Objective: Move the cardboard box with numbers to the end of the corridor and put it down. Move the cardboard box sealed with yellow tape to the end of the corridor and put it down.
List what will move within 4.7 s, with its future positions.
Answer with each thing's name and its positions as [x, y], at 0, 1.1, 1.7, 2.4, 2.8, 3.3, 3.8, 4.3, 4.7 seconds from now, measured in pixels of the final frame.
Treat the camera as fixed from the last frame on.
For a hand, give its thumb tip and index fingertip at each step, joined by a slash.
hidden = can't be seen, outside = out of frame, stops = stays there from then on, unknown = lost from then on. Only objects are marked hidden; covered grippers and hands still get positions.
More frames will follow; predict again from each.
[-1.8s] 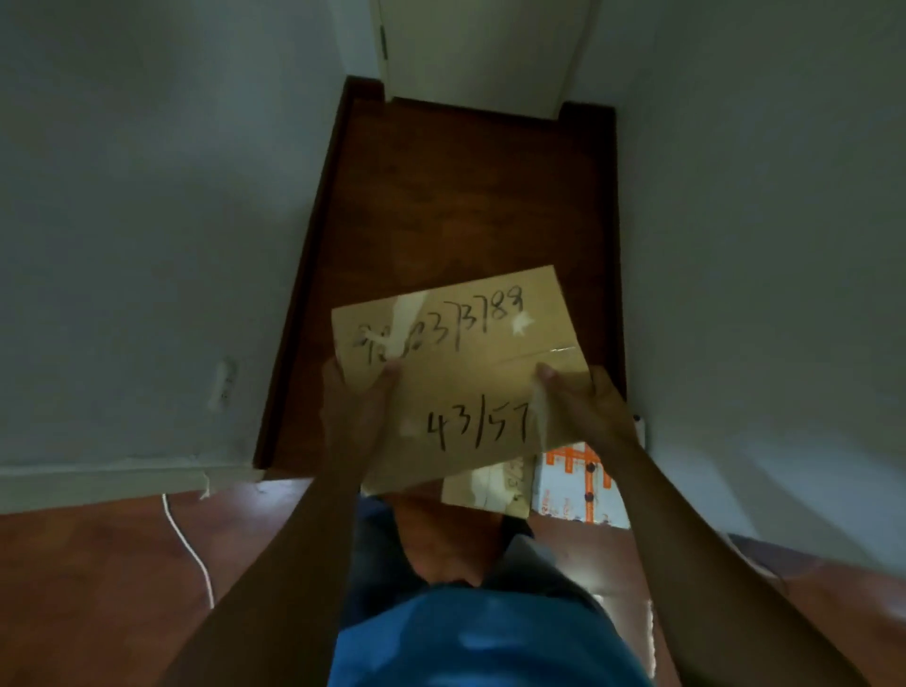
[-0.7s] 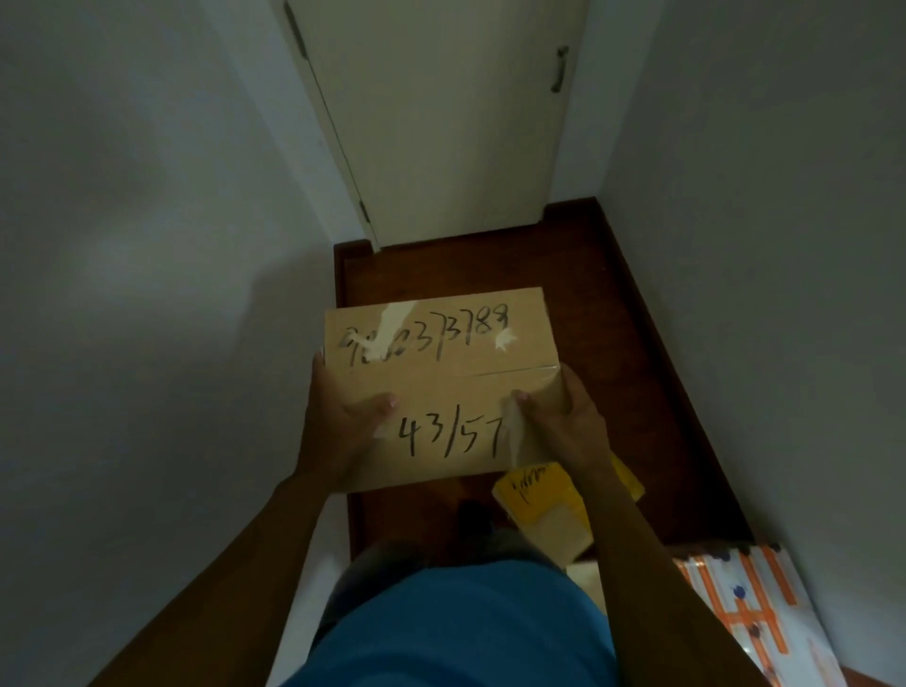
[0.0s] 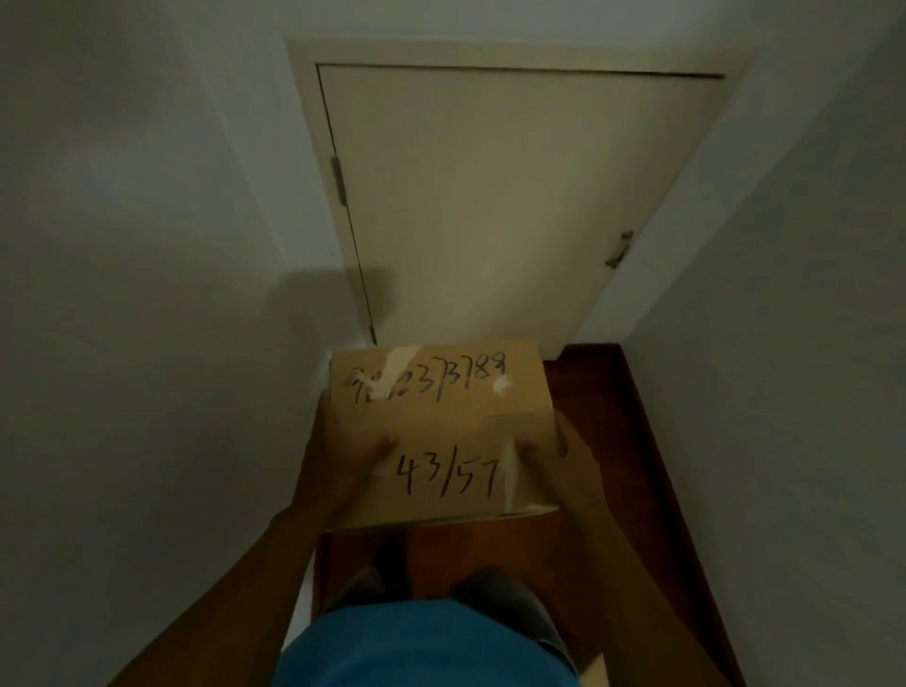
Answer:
brown cardboard box marked 43/57: [442, 432] [402, 394] [391, 425] [386, 419] [368, 404] [364, 398] [347, 402] stops
left hand: [398, 436]/[332, 383] [405, 400]/[354, 432] [412, 436]/[372, 453] [421, 434]/[385, 431] [403, 420]/[366, 416] [399, 416]/[361, 423] [387, 478]/[367, 500] [523, 673]/outside outside
right hand: [520, 436]/[541, 409] [420, 323]/[410, 315] [401, 383]/[392, 376] [425, 401]/[389, 389] [409, 383]/[371, 375] [396, 377]/[368, 374] [355, 442]/[343, 441] [479, 637]/[456, 650] outside

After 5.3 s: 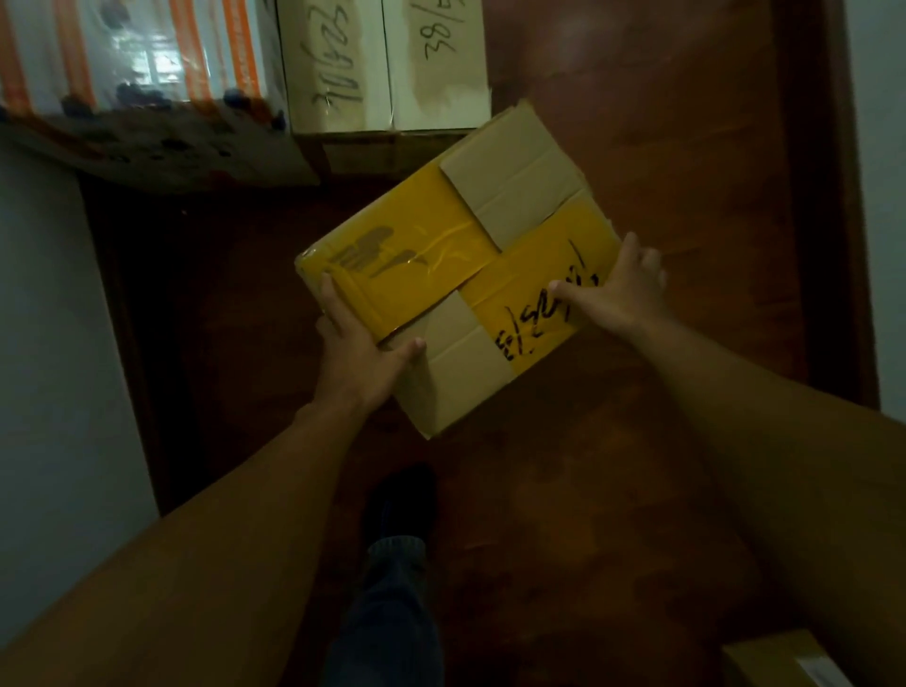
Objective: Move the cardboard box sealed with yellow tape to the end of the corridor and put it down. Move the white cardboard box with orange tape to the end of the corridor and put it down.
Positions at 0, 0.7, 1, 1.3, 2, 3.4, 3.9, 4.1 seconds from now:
cardboard box with yellow tape: [460, 269] [507, 324] [597, 388] [736, 490] [784, 593] [845, 551] stops
left hand: [423, 341]/[326, 267] [456, 356]/[395, 290] [562, 408]/[520, 323] [728, 506]/[711, 409] [737, 651]/[849, 626] [881, 520]/[891, 471] [335, 169]/[321, 119] [140, 73]/[97, 2]
right hand: [549, 279]/[632, 231] [583, 379]/[625, 371] [660, 473]/[684, 473] [781, 607]/[789, 605] outside outside [534, 228]/[566, 196] [382, 99]/[422, 72]

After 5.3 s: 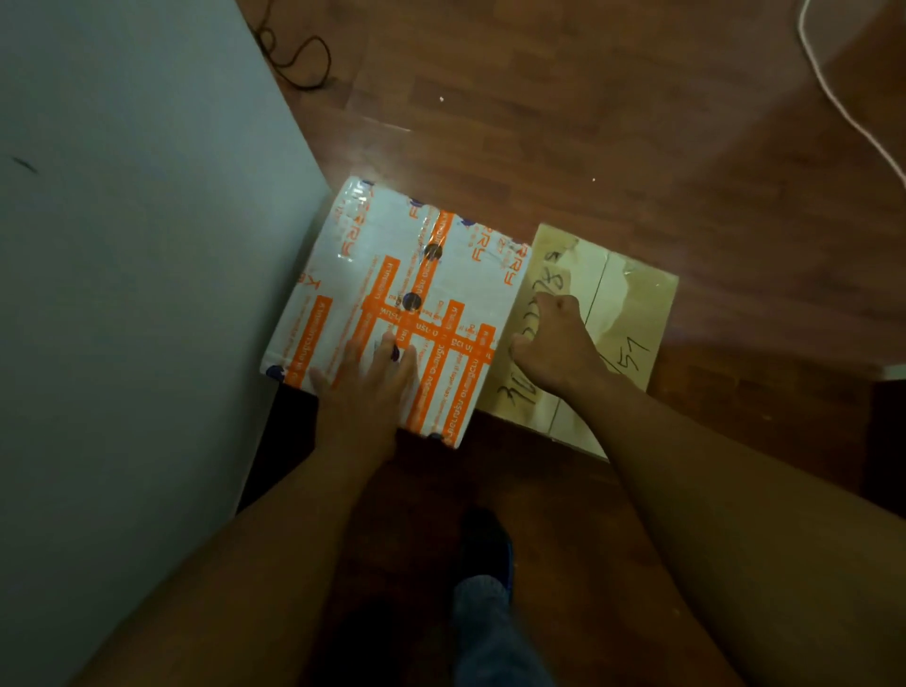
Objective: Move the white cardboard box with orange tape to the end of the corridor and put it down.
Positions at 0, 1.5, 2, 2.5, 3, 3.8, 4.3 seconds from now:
white cardboard box with orange tape: [401, 312] [467, 411] outside outside outside outside outside
left hand: [403, 431]/[408, 342] [395, 502]/[321, 401] outside unknown
right hand: [513, 334]/[530, 301] [578, 531]/[650, 471] outside unknown

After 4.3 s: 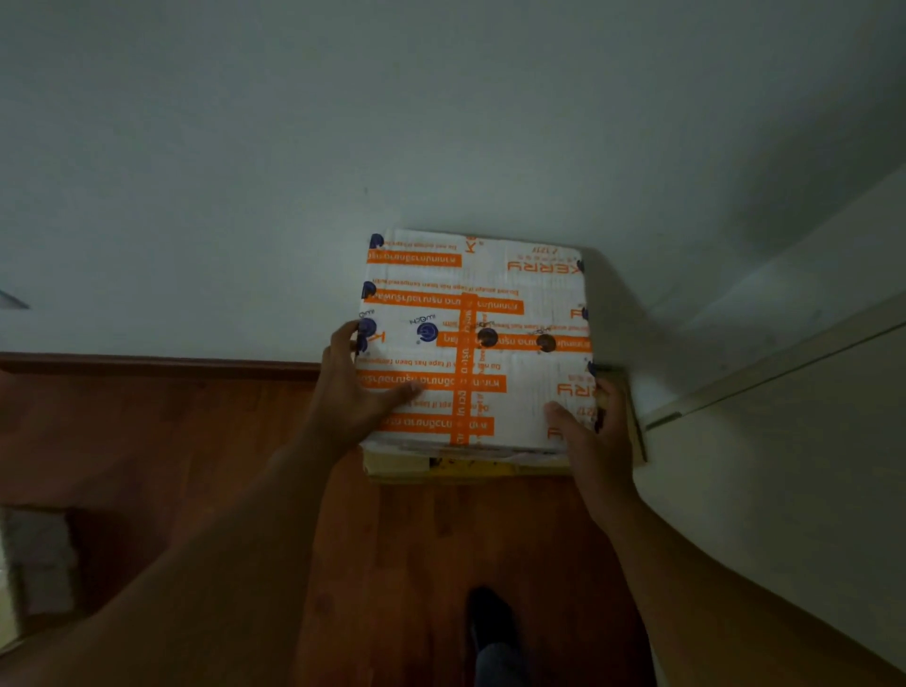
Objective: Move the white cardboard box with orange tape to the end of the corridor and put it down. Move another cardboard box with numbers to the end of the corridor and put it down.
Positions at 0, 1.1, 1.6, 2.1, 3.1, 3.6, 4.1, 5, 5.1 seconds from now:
white cardboard box with orange tape: [474, 344] [462, 378] stops
brown cardboard box marked 38/57: [31, 574] [31, 574] [31, 574] [31, 574] [8, 584] outside [127, 400] [689, 385] [681, 384]
left hand: [419, 384]/[368, 324] [400, 396]/[363, 368] [50, 556]/[28, 540] outside outside outside outside [713, 401]/[645, 334] [695, 393]/[638, 328]
right hand: [552, 404]/[588, 376] [497, 389]/[516, 362] [151, 481]/[178, 434] outside outside outside [7, 441]/[136, 299] [826, 373]/[852, 317] [804, 377]/[827, 325]

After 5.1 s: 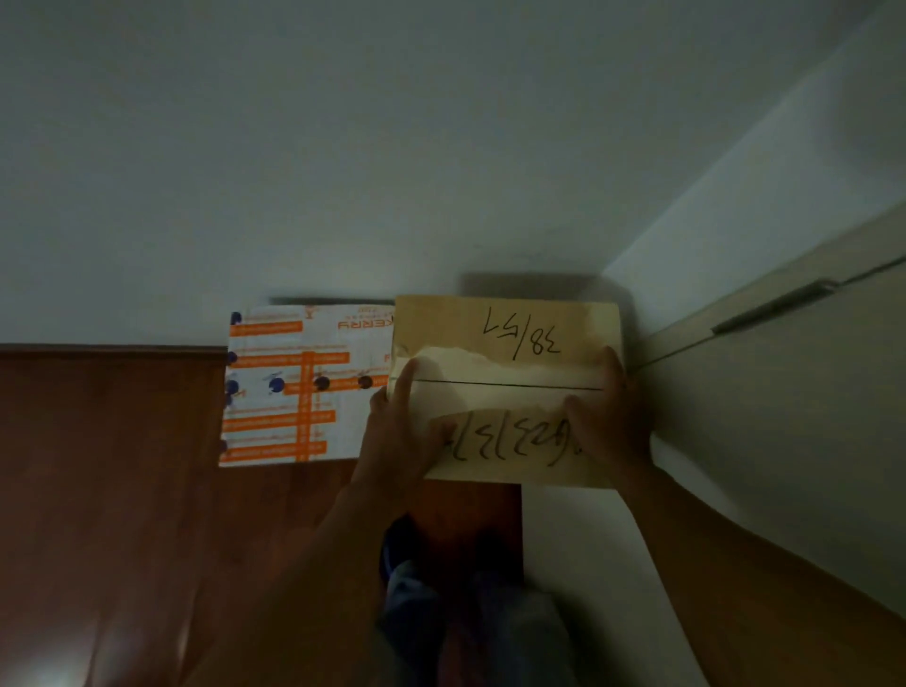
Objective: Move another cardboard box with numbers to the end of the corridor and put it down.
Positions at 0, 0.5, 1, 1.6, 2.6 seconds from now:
brown cardboard box marked 38/57: [507, 388] [484, 373] [477, 400] [478, 397] [475, 379]
left hand: [454, 420]/[412, 357] [457, 398]/[435, 358] [461, 437]/[448, 397] [447, 443]/[455, 405] [413, 398]/[369, 359]
right hand: [570, 400]/[606, 348] [536, 382]/[557, 349] [500, 427]/[515, 389] [496, 457]/[502, 399] [469, 428]/[476, 383]

